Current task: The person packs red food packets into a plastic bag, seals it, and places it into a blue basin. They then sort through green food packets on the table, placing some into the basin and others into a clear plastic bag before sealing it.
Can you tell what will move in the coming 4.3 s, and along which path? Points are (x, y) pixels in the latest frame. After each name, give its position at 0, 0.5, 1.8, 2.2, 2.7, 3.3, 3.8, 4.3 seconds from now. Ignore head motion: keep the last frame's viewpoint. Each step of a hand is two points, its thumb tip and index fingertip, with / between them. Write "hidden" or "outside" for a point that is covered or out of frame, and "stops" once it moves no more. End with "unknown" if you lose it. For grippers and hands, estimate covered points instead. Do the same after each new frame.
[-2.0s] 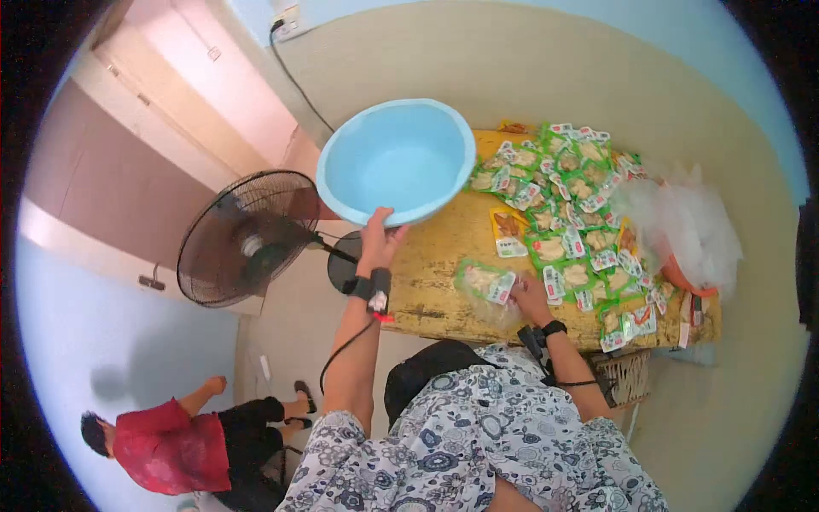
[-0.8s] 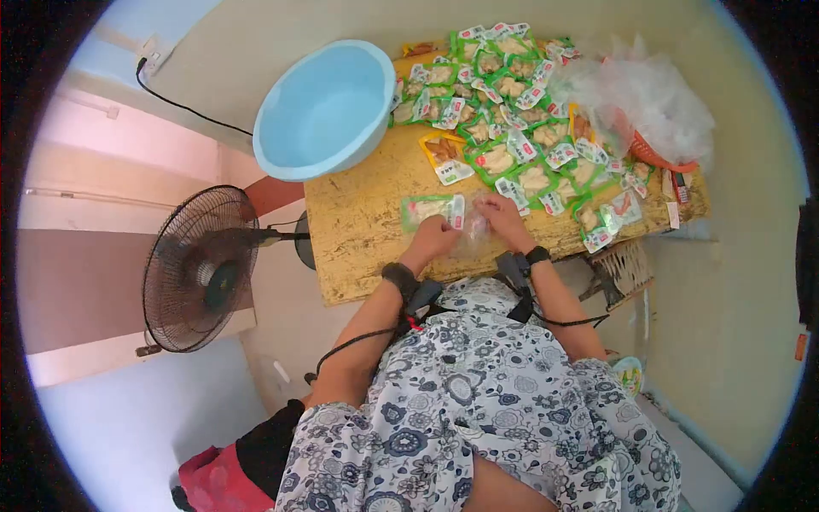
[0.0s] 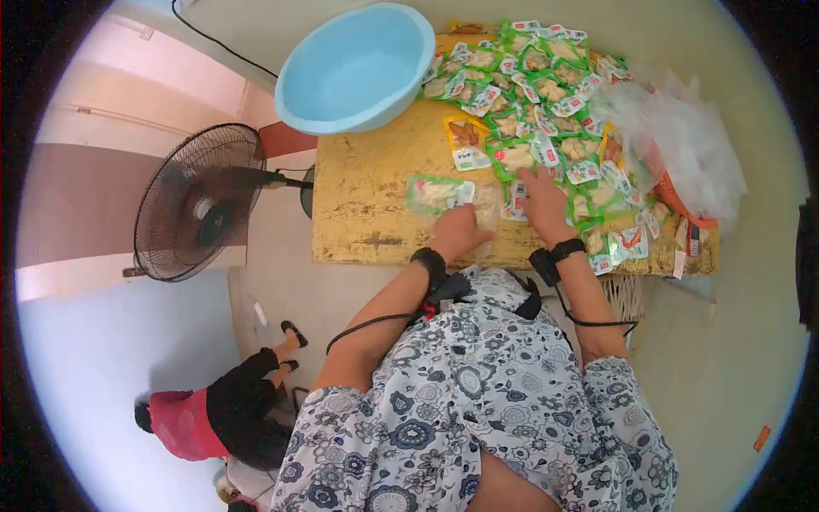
green food packet: (529, 196) (551, 163) (513, 211) (525, 212) (524, 233) (532, 232) (505, 228) (481, 232)
left hand: (493, 235)/(471, 226) (471, 219)/(466, 223) (473, 222)/(470, 221) (472, 217)/(468, 217) (473, 224)/(470, 224) (475, 222)/(471, 222) (477, 217)/(471, 217) (492, 229)/(486, 225)
right hand: (528, 196)/(522, 175) (560, 181)/(564, 175) (537, 224)/(538, 220) (546, 223)/(543, 212) (555, 230)/(557, 222) (545, 238)/(547, 224) (524, 228)/(520, 213) (478, 214)/(469, 211)

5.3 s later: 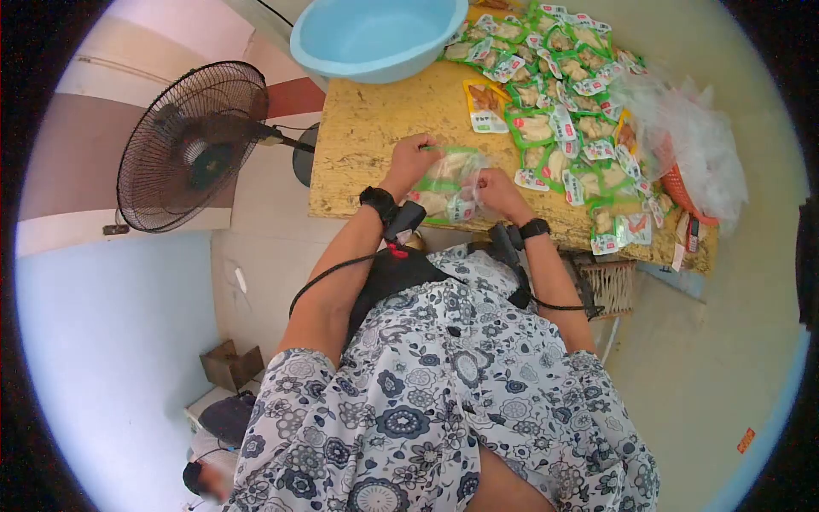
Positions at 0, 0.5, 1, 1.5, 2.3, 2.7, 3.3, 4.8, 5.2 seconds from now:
green food packet: (555, 165) (555, 165) (555, 165) (555, 169) (509, 156) (530, 184) (536, 191) hidden hidden
left hand: (439, 154)/(434, 153) (424, 144)/(423, 139) (444, 191)/(444, 180) (444, 191)/(446, 177) (501, 163)/(501, 148) (503, 175)/(505, 160) (496, 195)/(476, 191) (490, 189)/(485, 181) (411, 159)/(397, 143)
right hand: (473, 190)/(465, 183) (475, 174)/(473, 169) (540, 192)/(543, 184) (547, 186)/(566, 162) (518, 191)/(530, 172) (552, 187)/(550, 178) (548, 200)/(549, 192) (482, 158)/(481, 157) (488, 163)/(494, 165)

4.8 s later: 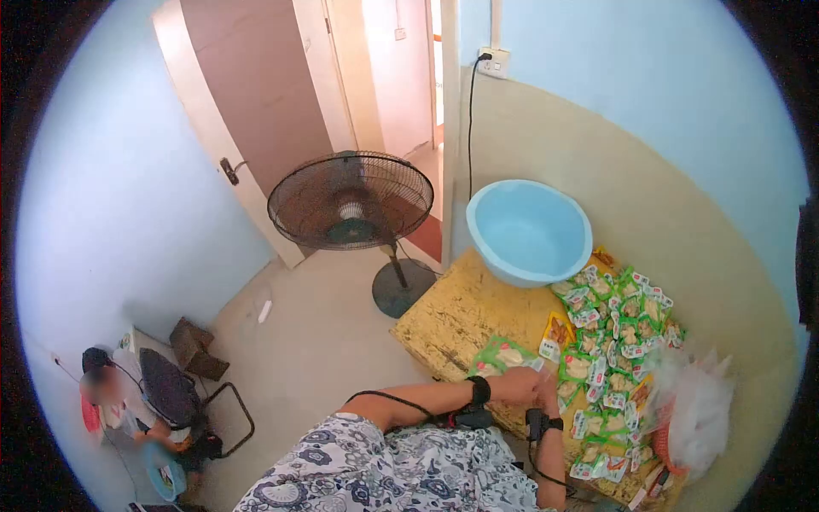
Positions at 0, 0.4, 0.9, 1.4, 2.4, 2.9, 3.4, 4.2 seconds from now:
green food packet: (582, 369) (582, 369) (582, 369) (582, 369) (574, 373) (566, 395) (551, 394) (504, 383)
left hand: (532, 393)/(531, 387) (489, 345)/(486, 328) (488, 356)/(493, 317) (488, 356)/(492, 317) (490, 354)/(492, 316) (535, 366)/(518, 358) (536, 392)/(529, 388) (500, 344)/(486, 339)
right hand: (531, 371)/(530, 371) (533, 377)/(536, 380) (524, 365)/(525, 366) (555, 381)/(555, 379) (584, 375)/(586, 375) (573, 402)/(571, 403) (559, 398)/(557, 401) (525, 390)/(525, 392)

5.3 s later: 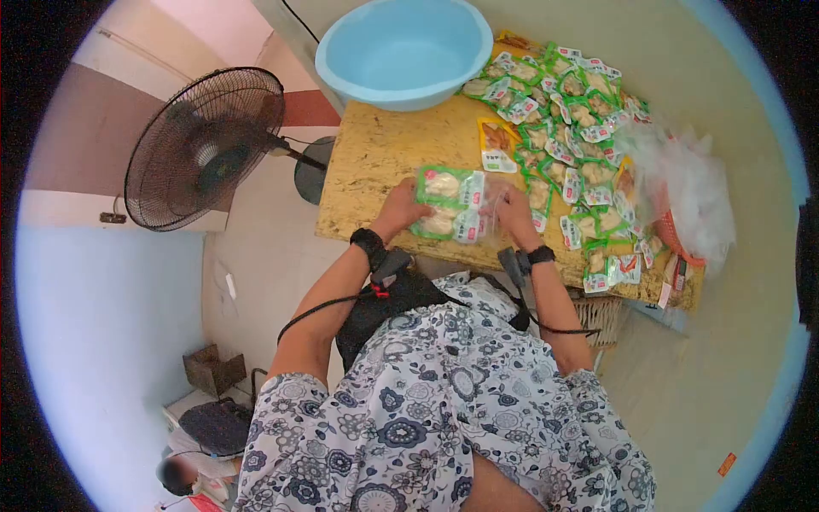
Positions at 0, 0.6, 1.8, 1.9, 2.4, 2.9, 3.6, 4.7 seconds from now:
clear plastic bag with green packets: (456, 205) (459, 205) (476, 210) (476, 210) (476, 210) (476, 210) (476, 203) (470, 202)
green food packet: (582, 229) (582, 229) (548, 199) (545, 206) (540, 197) (560, 216) (532, 224) (464, 197)
left hand: (432, 212)/(419, 188) (423, 180)/(411, 159) (510, 209)/(504, 155) (525, 217)/(524, 166) (518, 208)/(522, 182) (512, 196)/(495, 188) (500, 222)/(492, 220) (476, 217)/(466, 205)
right hand: (494, 197)/(489, 189) (571, 239)/(570, 234) (583, 208)/(581, 202) (585, 206)/(583, 201) (585, 217)/(580, 197) (577, 228)/(574, 224) (547, 235)/(544, 230) (489, 196)/(489, 194)

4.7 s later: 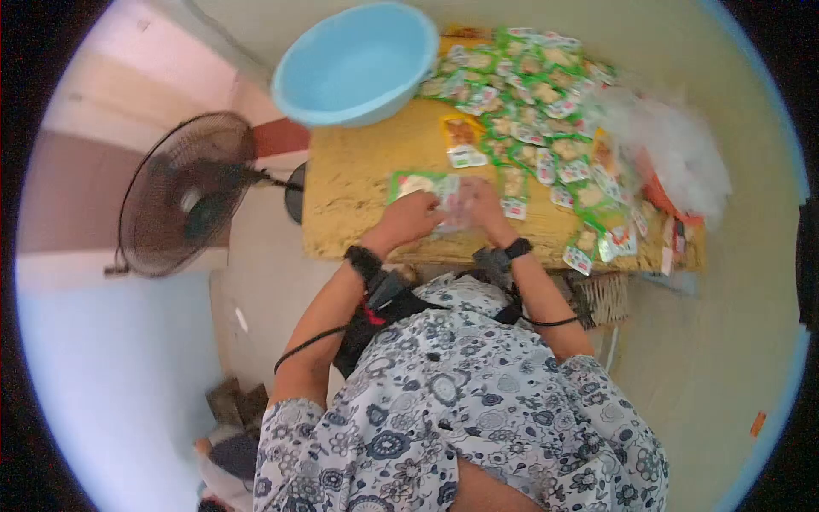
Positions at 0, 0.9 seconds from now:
left hand: (443, 216)/(433, 205) (426, 214)/(425, 198)
right hand: (456, 193)/(457, 190) (573, 208)/(594, 191)

